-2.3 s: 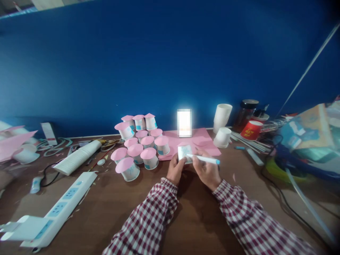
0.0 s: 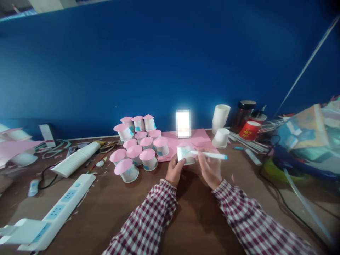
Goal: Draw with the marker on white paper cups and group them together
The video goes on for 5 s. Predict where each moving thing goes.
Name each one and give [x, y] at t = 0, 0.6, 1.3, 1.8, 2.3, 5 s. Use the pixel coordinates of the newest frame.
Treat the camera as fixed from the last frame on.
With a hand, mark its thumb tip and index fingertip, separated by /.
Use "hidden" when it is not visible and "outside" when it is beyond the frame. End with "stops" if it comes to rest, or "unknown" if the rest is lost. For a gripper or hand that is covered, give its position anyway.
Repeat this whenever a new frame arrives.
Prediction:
white marker with blue end: [209, 154] [205, 158] [205, 158] [206, 157] [205, 156] [201, 157]
white paper cup with pink top: [185, 154] [183, 153] [182, 152] [180, 153] [127, 187] hidden
white paper cup with pink top: [124, 132] [124, 132] [124, 132] [124, 132] [124, 132] [140, 120]
left hand: [185, 158]/[186, 152] [181, 156]/[181, 153] [185, 158]/[181, 151] [188, 162]/[176, 151] [142, 196]/[122, 183] [144, 122]/[138, 120]
right hand: [201, 151]/[198, 154] [198, 153]/[195, 149] [197, 153]/[194, 149] [199, 152]/[196, 148] [201, 153]/[198, 148] [195, 153]/[192, 149]

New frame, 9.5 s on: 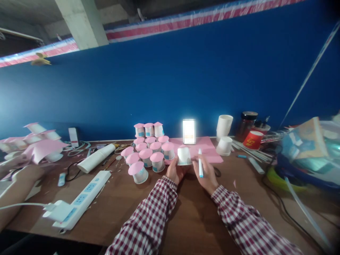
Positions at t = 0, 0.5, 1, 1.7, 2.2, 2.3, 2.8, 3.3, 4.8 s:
left hand: [178, 155]/[184, 153] [185, 158]/[187, 155] [184, 158]/[187, 156] [183, 157]/[184, 154] [185, 158]/[185, 154] [187, 159]/[185, 154] [188, 160]/[186, 154] [187, 160]/[186, 153] [181, 156]/[183, 155]

